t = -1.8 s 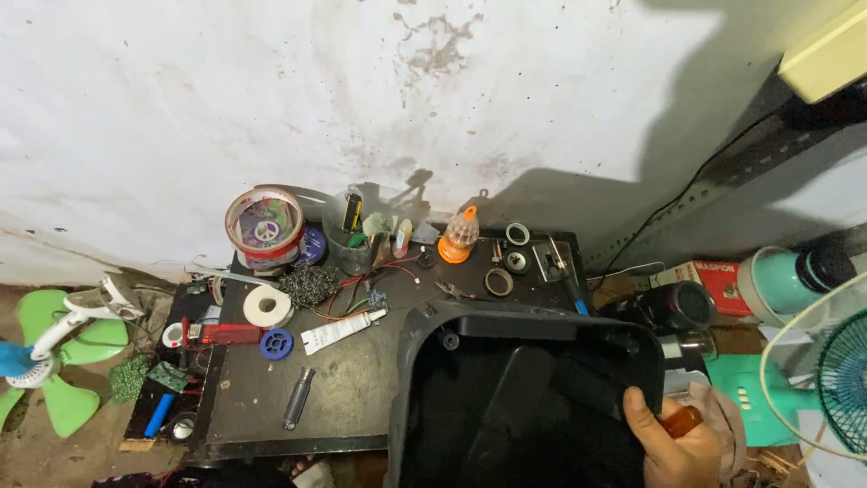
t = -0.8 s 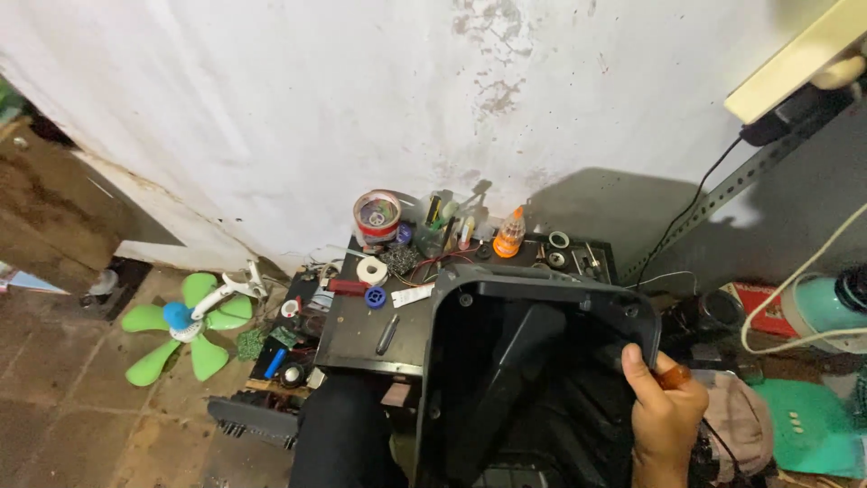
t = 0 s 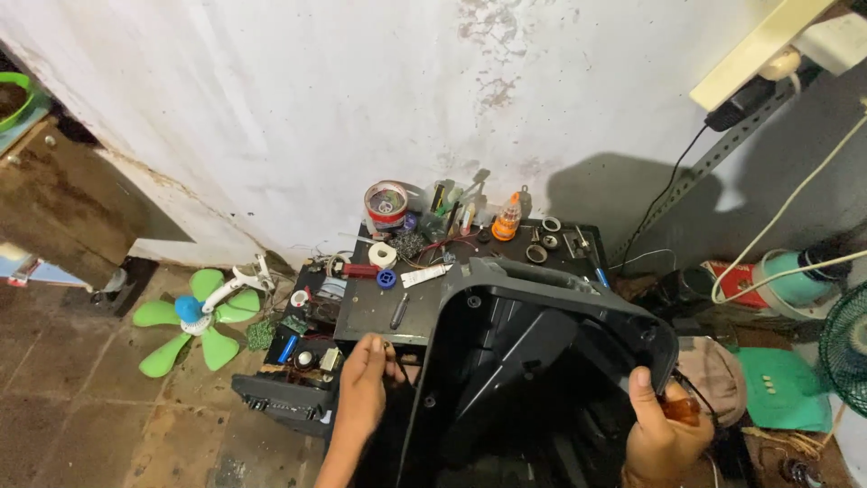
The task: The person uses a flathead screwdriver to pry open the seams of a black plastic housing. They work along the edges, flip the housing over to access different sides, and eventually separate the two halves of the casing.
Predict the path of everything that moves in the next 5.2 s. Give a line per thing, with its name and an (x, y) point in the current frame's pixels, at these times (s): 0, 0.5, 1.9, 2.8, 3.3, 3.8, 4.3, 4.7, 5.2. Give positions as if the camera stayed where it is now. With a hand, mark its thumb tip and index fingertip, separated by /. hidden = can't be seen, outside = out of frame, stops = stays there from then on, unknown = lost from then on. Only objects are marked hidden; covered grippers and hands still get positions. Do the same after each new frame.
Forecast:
black plastic housing: (535, 413) (534, 413) (487, 403) (495, 417) (504, 413) (500, 415) (496, 417) stops
orange-handled screwdriver: (680, 407) (663, 408) (766, 399) (529, 359) (487, 377) (483, 371) (465, 378) (489, 385) (478, 372)
left hand: (378, 339)/(393, 360) (370, 347)/(394, 369) (412, 275)/(427, 297) (413, 274)/(425, 294) (415, 274)/(428, 292) (414, 272)/(426, 292) (405, 272)/(419, 290) stops
right hand: (640, 368)/(653, 423) (627, 377)/(642, 378) (721, 410)/(698, 357) (523, 359)/(497, 376) (451, 355)/(473, 387) (439, 362)/(470, 373) (424, 358)/(468, 388) (455, 364)/(472, 379) (439, 349)/(481, 376)

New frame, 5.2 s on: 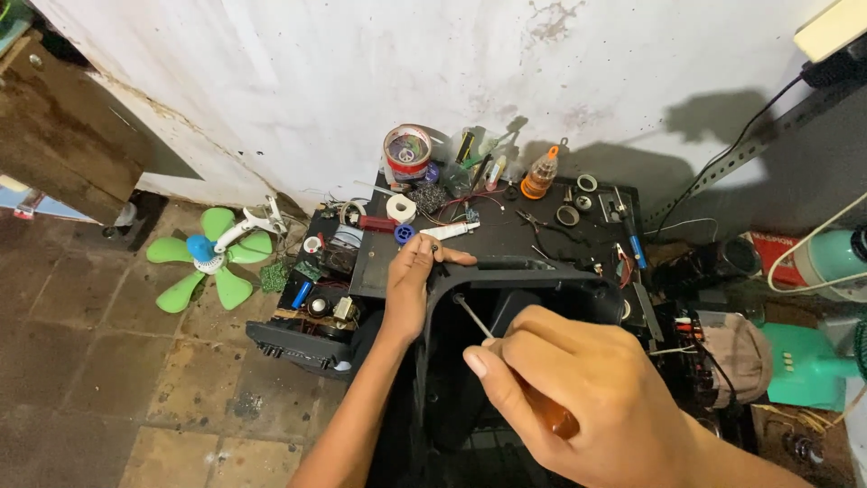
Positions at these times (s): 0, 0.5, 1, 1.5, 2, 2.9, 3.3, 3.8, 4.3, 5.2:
orange-handled screwdriver: (526, 386) (522, 356) (496, 376) (507, 391) (607, 380) (519, 367) (504, 302) (498, 374) (483, 420) (727, 367)
left hand: (429, 240)/(441, 261) (425, 242)/(438, 265) (426, 241)/(438, 262) (420, 243)/(433, 264) (411, 244)/(426, 263) (412, 245)/(426, 265) (412, 244)/(423, 264) (415, 242)/(428, 262) (412, 243)/(428, 262) (405, 243)/(418, 263)
right hand: (479, 354)/(528, 390) (465, 318)/(536, 362) (446, 339)/(495, 372) (464, 355)/(512, 390) (565, 351)/(574, 391) (464, 327)/(526, 368) (445, 284)/(524, 313) (445, 333)/(497, 365) (447, 381)/(497, 414) (724, 346)/(671, 380)

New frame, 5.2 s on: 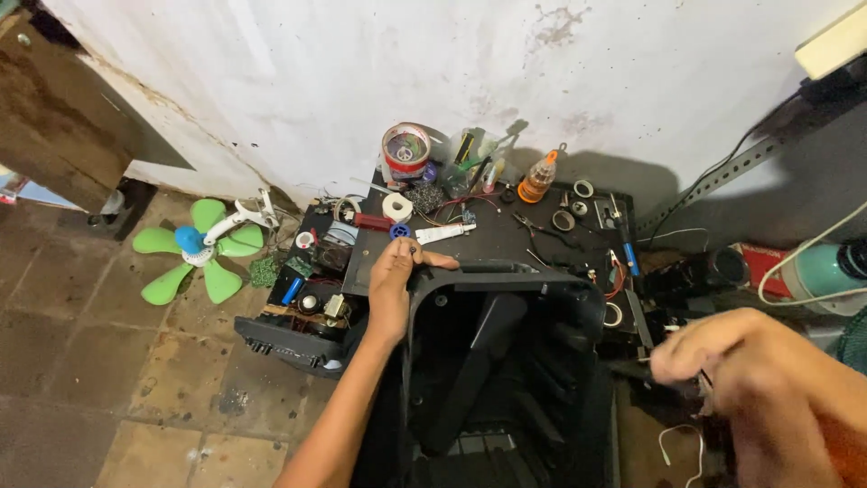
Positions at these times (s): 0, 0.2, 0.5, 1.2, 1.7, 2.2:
black plastic housing: (505, 396) (514, 397) (511, 400) (498, 378) (496, 340) (502, 330)
orange-handled screwdriver: (732, 382) (632, 345) (596, 331) (604, 357) (602, 306) (607, 305)
left hand: (407, 244)/(419, 265) (409, 244)/(421, 263) (407, 243)/(421, 263) (405, 230)/(418, 243) (380, 233)/(394, 245) (389, 258)/(405, 272)
right hand: (730, 362)/(674, 393) (593, 327)/(600, 316) (576, 304)/(583, 305) (568, 352)/(593, 353) (587, 300)/(615, 341) (592, 295)/(614, 339)

